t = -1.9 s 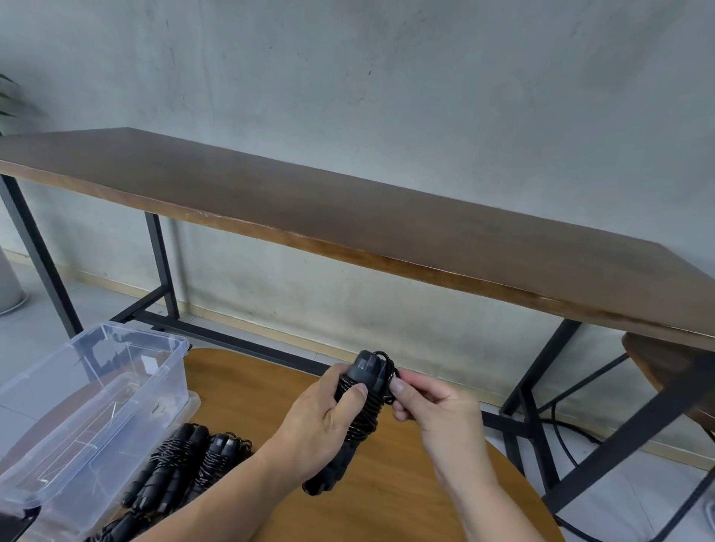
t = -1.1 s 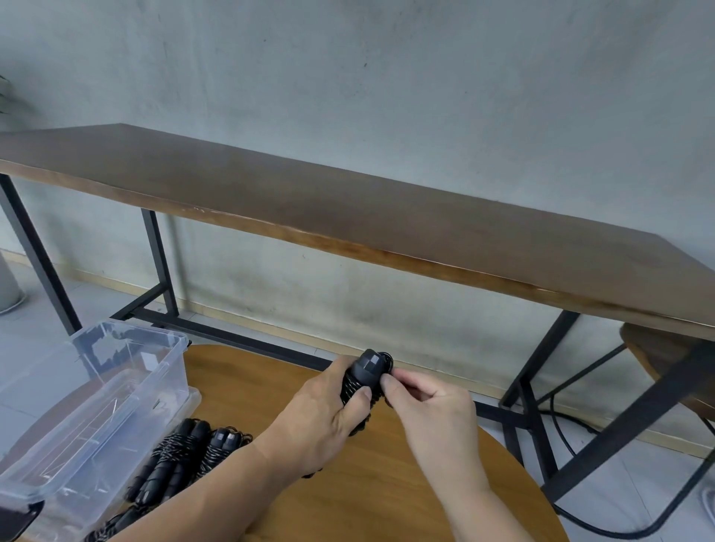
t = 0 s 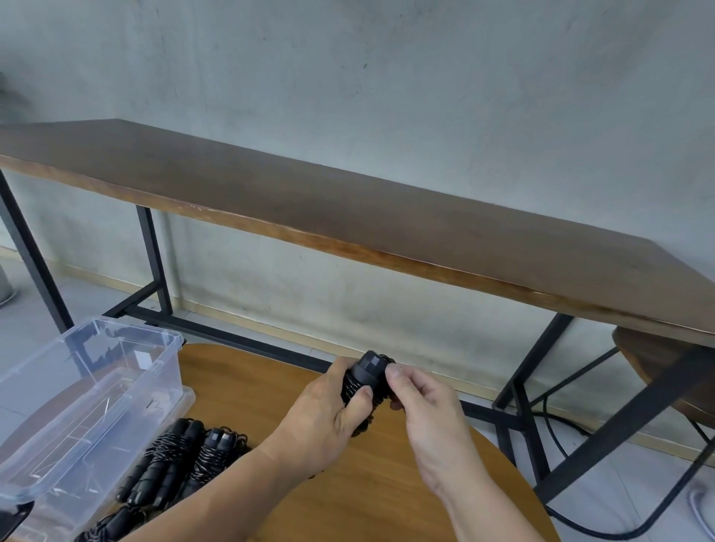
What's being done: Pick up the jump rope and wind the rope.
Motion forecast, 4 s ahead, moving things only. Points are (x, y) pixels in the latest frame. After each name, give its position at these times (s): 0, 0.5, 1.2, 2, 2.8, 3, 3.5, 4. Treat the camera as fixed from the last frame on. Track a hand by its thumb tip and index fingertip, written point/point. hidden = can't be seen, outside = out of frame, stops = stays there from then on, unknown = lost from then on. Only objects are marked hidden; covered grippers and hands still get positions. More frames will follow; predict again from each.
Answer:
black wound jump rope: (360, 391) (365, 395) (369, 402) (378, 369) (382, 419) (377, 428) (322, 425) (281, 474)
left hand: (371, 381)/(374, 367) (380, 392)/(377, 365) (386, 405)/(376, 372) (384, 379)/(377, 353) (375, 361)/(386, 391) (369, 370)/(378, 403) (303, 380)/(320, 392) (266, 432)/(269, 432)
right hand: (386, 364)/(372, 379) (382, 396)/(378, 390) (389, 404)/(391, 383) (396, 380)/(415, 387) (414, 348)/(392, 358) (404, 359)/(384, 372) (339, 387)/(325, 400) (288, 431)/(289, 440)

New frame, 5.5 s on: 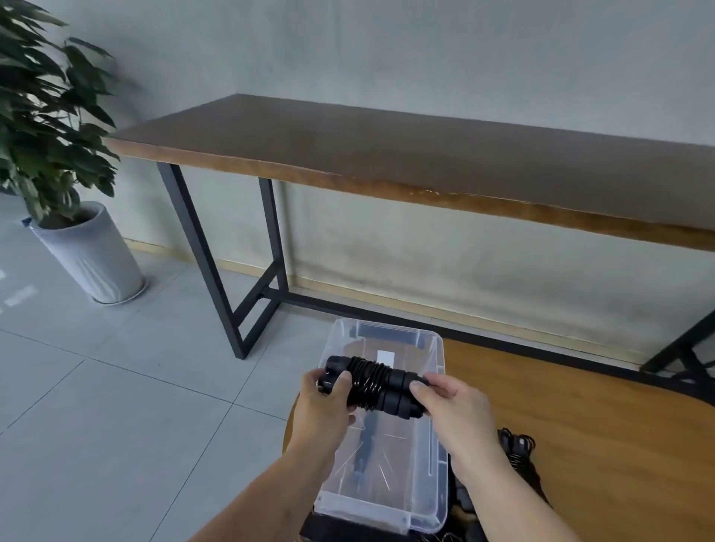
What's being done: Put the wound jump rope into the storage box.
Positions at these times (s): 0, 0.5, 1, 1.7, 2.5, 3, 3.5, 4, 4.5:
black wound jump rope: (372, 387) (386, 367) (380, 378) (377, 379) stops
black wound jump rope: (515, 456) (515, 456) (515, 456) (515, 456) (515, 456) (515, 456) (514, 470) (527, 458) (542, 431)
left hand: (344, 372)/(332, 366) (354, 370)/(357, 369) (358, 382)/(353, 383) (360, 391)/(355, 370) (398, 365)/(407, 364) (520, 440)/(517, 437) (510, 431)/(499, 417) (525, 416)/(508, 405) (514, 395)/(505, 391)
right hand: (414, 383)/(418, 372) (418, 360)/(428, 352) (397, 389)/(406, 378) (387, 395)/(405, 379) (418, 369)/(408, 362) (579, 463)/(566, 452) (527, 446)/(527, 448) (542, 434)/(545, 442) (554, 393)/(552, 403)

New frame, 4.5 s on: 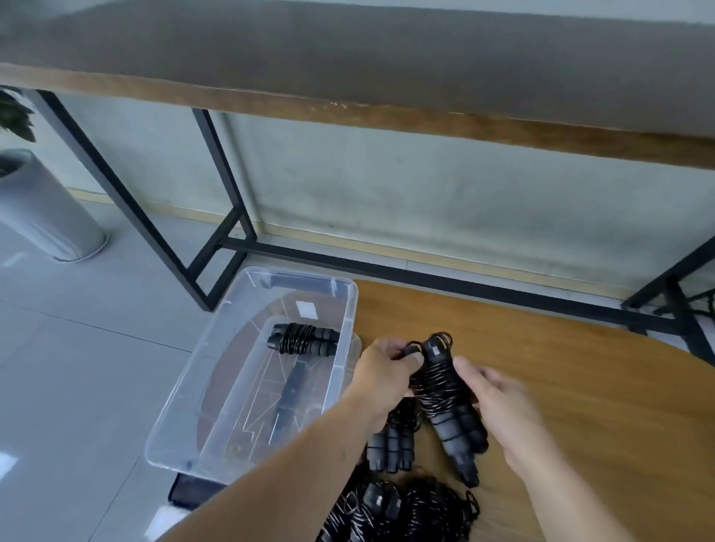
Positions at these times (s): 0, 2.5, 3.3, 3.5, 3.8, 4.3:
black wound jump rope: (442, 397) (275, 357) (279, 365) stops
left hand: (418, 356)/(412, 350) (266, 370)/(255, 369) (464, 376)/(468, 385) (459, 388)/(456, 383) (450, 406)/(443, 404) (453, 402)/(435, 400)
right hand: (455, 355)/(452, 366) (281, 367)/(298, 361) (494, 435)/(486, 441) (494, 456)/(486, 471) (485, 455)/(481, 464) (488, 464)/(479, 465)

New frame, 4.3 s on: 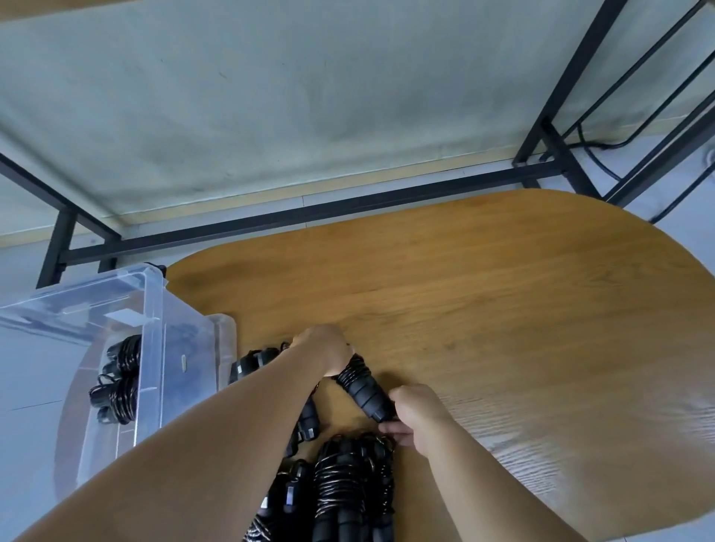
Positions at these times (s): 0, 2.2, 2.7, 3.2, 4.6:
black wound jump rope: (360, 382) (125, 431) (143, 437) (133, 447) (114, 462)
right hand: (398, 394)/(392, 397) (126, 416)/(147, 406) (146, 420)/(165, 414) (148, 421)/(164, 419) (311, 403)/(304, 414)

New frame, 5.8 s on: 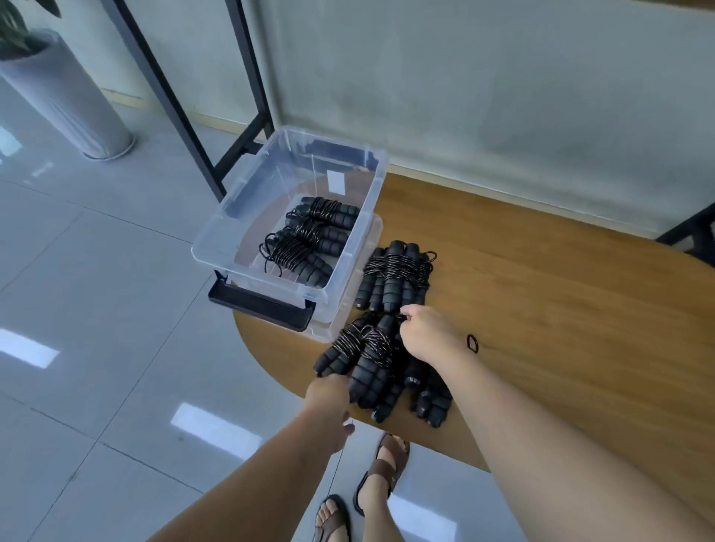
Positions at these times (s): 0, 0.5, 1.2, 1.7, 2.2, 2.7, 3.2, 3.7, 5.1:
black wound jump rope: (374, 355) (377, 351) (389, 237) (294, 226) (298, 271) (295, 295) (297, 300) (296, 296) (293, 276)
left hand: (343, 387)/(349, 392) (359, 378)/(360, 375) (346, 224)/(325, 208) (247, 195)/(244, 203) (250, 240)/(258, 235) (258, 250)/(270, 252) (268, 256)/(286, 249) (269, 268)/(286, 250) (423, 267)/(422, 268)
right hand: (411, 321)/(399, 303) (405, 318)/(391, 303) (428, 209)/(427, 192) (312, 223)/(324, 217) (321, 262)/(324, 266) (308, 282)/(321, 275) (316, 274)/(321, 271) (324, 262)/(320, 268) (446, 232)/(437, 244)

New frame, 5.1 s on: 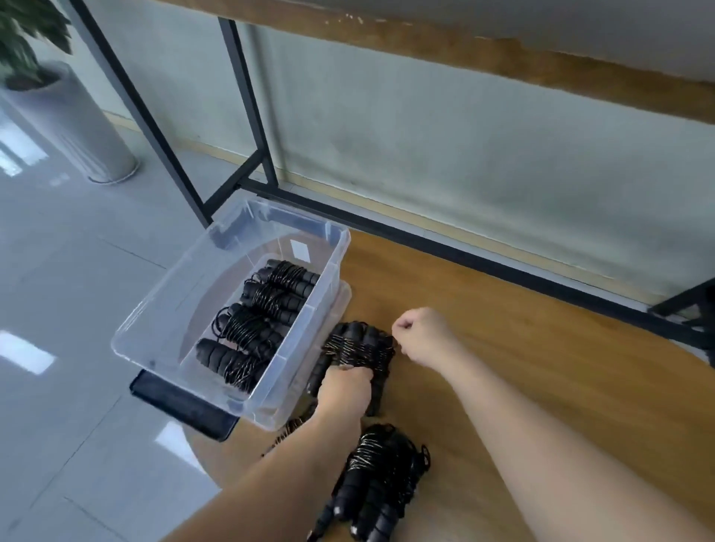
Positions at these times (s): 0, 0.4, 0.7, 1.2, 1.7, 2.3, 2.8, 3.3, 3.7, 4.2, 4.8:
black wound jump rope: (353, 349) (351, 355) (353, 353) (366, 300) (255, 233) (291, 264) (298, 271) (291, 268) stops
left hand: (371, 370)/(371, 371) (350, 391)/(351, 387) unknown
right hand: (402, 327)/(393, 338) (373, 329)/(360, 310) (378, 328)/(361, 316) (413, 279)/(393, 268) (289, 251)/(293, 245) (293, 273)/(300, 273) (293, 274)/(320, 275) (311, 236)/(320, 226) (397, 284)/(386, 283) (394, 333)/(382, 320) (396, 335)/(387, 329)

